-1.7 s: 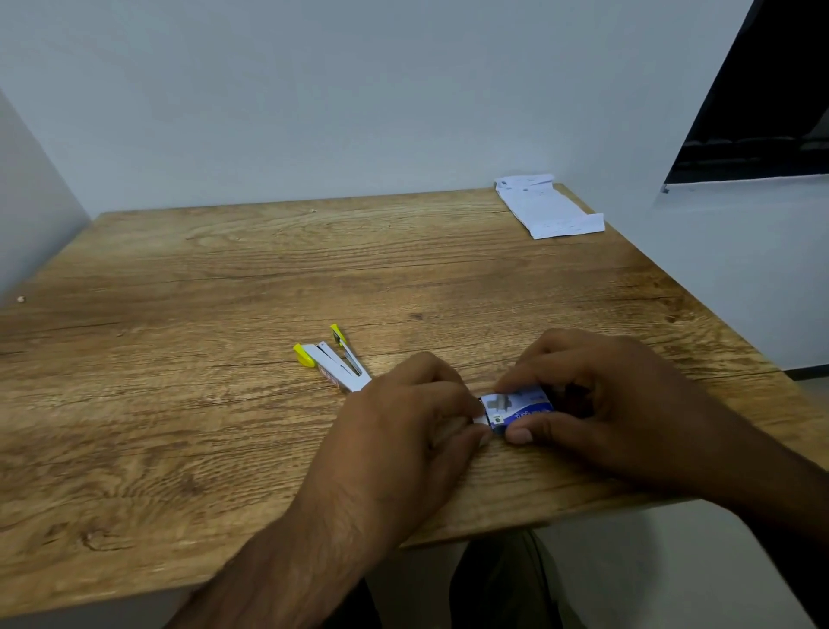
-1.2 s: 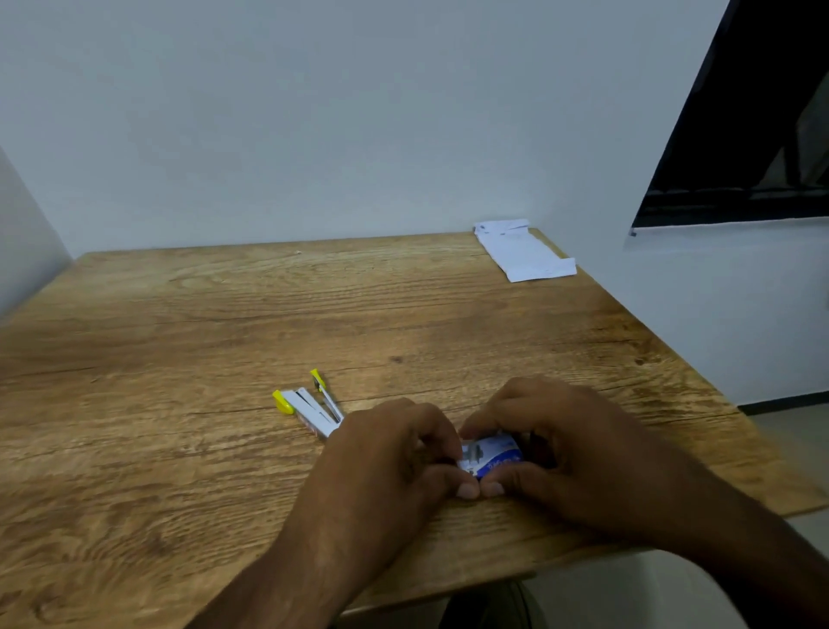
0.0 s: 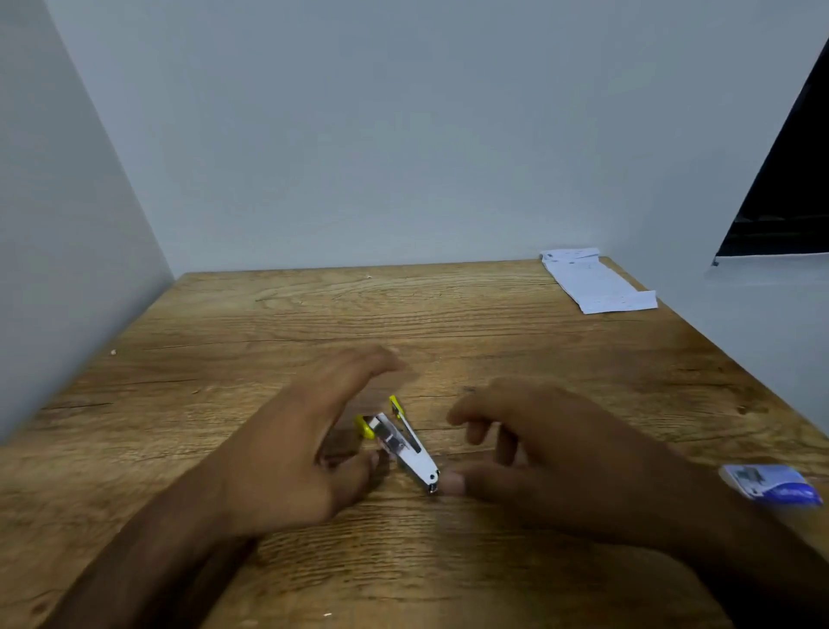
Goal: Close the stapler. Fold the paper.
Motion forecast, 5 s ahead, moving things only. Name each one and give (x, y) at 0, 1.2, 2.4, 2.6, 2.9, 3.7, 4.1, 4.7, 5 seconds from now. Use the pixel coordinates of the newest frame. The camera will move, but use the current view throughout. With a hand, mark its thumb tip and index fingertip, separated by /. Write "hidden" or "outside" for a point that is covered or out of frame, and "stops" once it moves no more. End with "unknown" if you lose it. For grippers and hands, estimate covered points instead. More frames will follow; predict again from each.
silver stapler with yellow tips: (404, 447) (383, 496) stops
white sheet of paper: (593, 283) (593, 283) (497, 329) (488, 330) (489, 333) (479, 335) (473, 337) (471, 337) (465, 337)
left hand: (377, 456)/(407, 371) (598, 367)/(584, 325) (511, 376)/(492, 366) (491, 376)/(475, 365) (477, 376)/(470, 369) (477, 385)/(479, 373) (462, 364)/(464, 375) (461, 387)/(465, 372) (463, 390)/(459, 380)
right hand: (442, 498)/(436, 422) (635, 292)/(621, 271) (530, 374)/(516, 368) (517, 379)/(505, 377) (521, 376)/(504, 369) (508, 381)/(496, 364) (520, 361)/(502, 352) (509, 363)/(498, 360) (517, 352)/(499, 345)

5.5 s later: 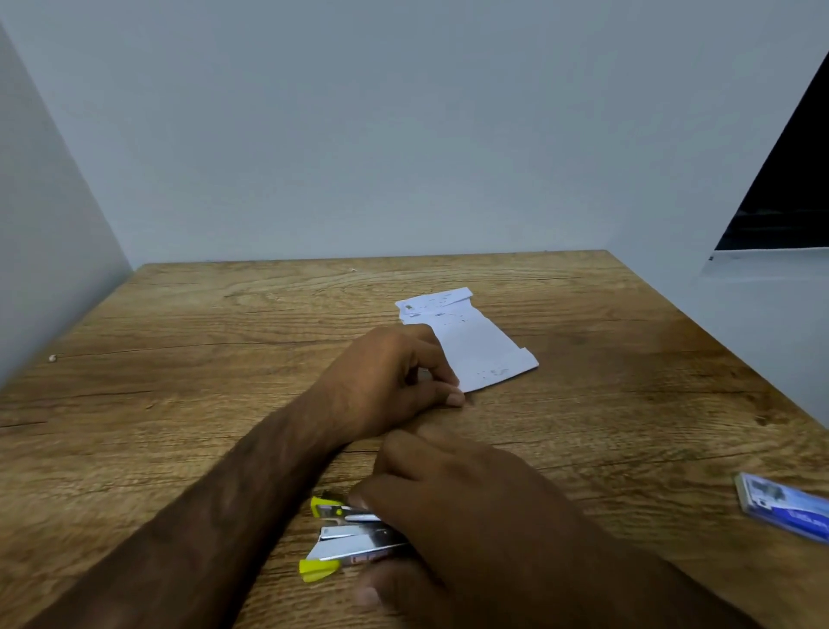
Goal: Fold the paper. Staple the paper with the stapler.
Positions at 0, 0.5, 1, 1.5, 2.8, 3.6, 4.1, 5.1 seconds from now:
silver stapler with yellow tips: (365, 538) (558, 384) (545, 340) (530, 326) (511, 368) (541, 347) (526, 349) (492, 372)
white sheet of paper: (464, 340) (463, 336) (461, 333) (439, 315) (372, 320) (454, 295) (434, 277) (445, 266)
left hand: (463, 397)/(456, 386) (458, 379)/(465, 374) (447, 382)/(445, 380) (486, 370)/(477, 348) (451, 346)/(453, 346) (448, 349)/(443, 306) (443, 336)/(445, 332) (455, 325)/(454, 327)
right hand: (340, 567)/(342, 492) (543, 365)/(523, 363) (503, 333)/(519, 342) (484, 338)/(501, 324) (480, 299)/(482, 359) (518, 276)/(508, 324) (506, 281)/(482, 321) (466, 307)/(445, 340)

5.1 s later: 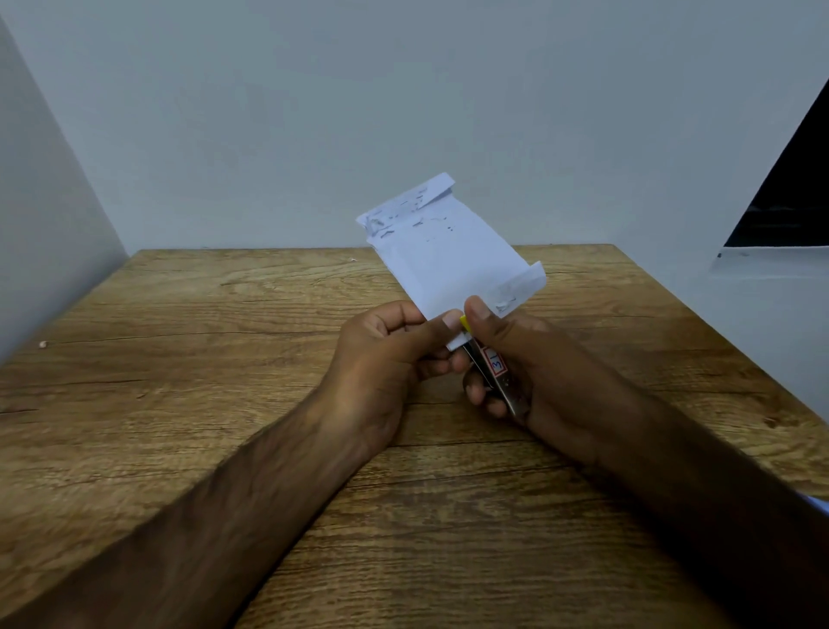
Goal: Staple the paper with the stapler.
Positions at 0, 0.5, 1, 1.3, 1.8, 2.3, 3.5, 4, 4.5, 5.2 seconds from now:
silver stapler with yellow tips: (494, 367) (494, 371) (492, 370) (493, 371) (492, 377) (493, 379) (500, 406) (472, 408) (469, 424) (471, 444)
white sheet of paper: (448, 257) (440, 251) (449, 249) (456, 234) (455, 241) (458, 239) (436, 252) (445, 261) (455, 254) (459, 296)
left hand: (457, 318)/(456, 320) (456, 317)/(455, 314) (459, 317)/(458, 319) (472, 295)/(488, 317) (489, 320)/(501, 323) (487, 322)/(498, 335) (442, 321)/(440, 310) (434, 320)/(428, 306) (440, 322)/(434, 303) (440, 332)/(415, 304)
right hand: (468, 299)/(446, 334) (468, 313)/(445, 336) (475, 310)/(449, 332) (476, 305)/(448, 321) (471, 317)/(447, 321) (461, 321)/(449, 326) (446, 363)/(428, 359) (434, 449)/(438, 397) (438, 470)/(432, 407) (424, 414)/(438, 395)

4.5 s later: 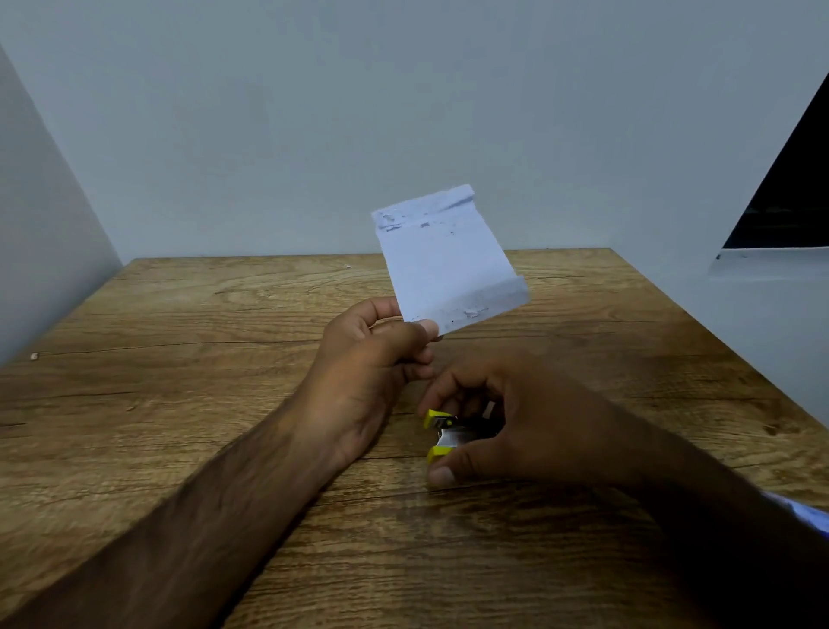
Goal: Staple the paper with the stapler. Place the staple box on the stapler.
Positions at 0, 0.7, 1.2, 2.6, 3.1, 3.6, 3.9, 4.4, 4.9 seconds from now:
silver stapler with yellow tips: (464, 433) (466, 453) (466, 453) (466, 453) (466, 453) (466, 453) (472, 448) (444, 466) (422, 477)
white sheet of paper: (447, 262) (452, 304) (471, 332) (595, 264) (604, 266) (602, 273) stops
blue and white staple box: (803, 515) (803, 515) (803, 515) (803, 515) (803, 515) (803, 515) (800, 522) (784, 511) (475, 464)
left hand: (432, 330)/(427, 311) (433, 341)/(408, 312) (464, 372)/(461, 378) (595, 283)/(580, 282) (601, 294)/(589, 272) (572, 489)/(550, 415) (501, 508)/(490, 455) (430, 519)/(436, 466) (422, 529)/(432, 472)
right hand: (430, 483)/(424, 419) (415, 426)/(430, 407) (471, 375)/(454, 357) (618, 294)/(588, 275) (632, 301)/(603, 269) (786, 553)/(702, 438) (790, 594)/(700, 471) (755, 555)/(709, 479) (463, 496)/(416, 413)

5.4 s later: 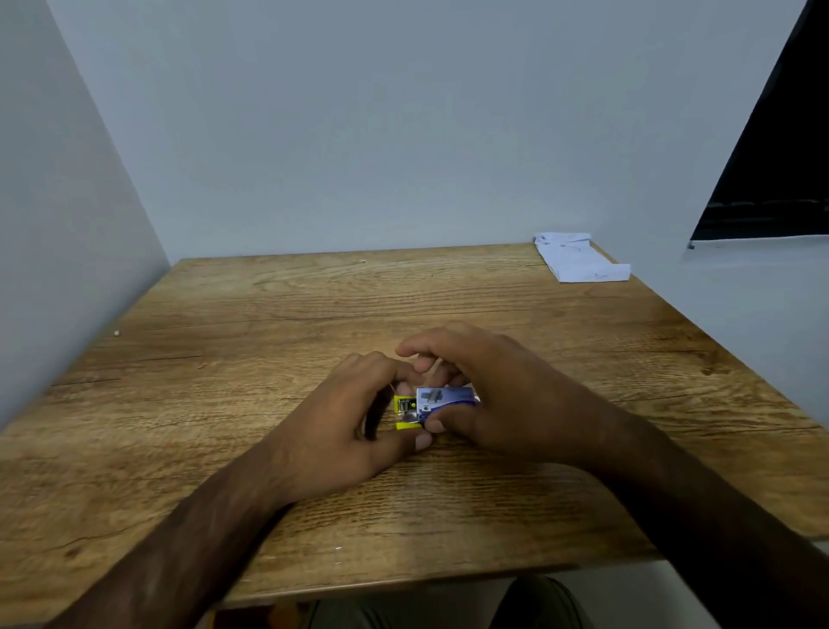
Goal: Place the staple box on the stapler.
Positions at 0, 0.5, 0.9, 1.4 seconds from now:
silver stapler with yellow tips: (420, 414) (435, 418) (419, 385) (394, 294)
blue and white staple box: (446, 399) (447, 406) (424, 372) (397, 284)
left hand: (428, 440)/(426, 385) (424, 425)/(434, 394) (406, 391)/(412, 362) (382, 296)/(387, 279)
right hand: (430, 421)/(398, 346) (468, 429)/(458, 392) (453, 387)/(436, 364) (415, 294)/(404, 278)

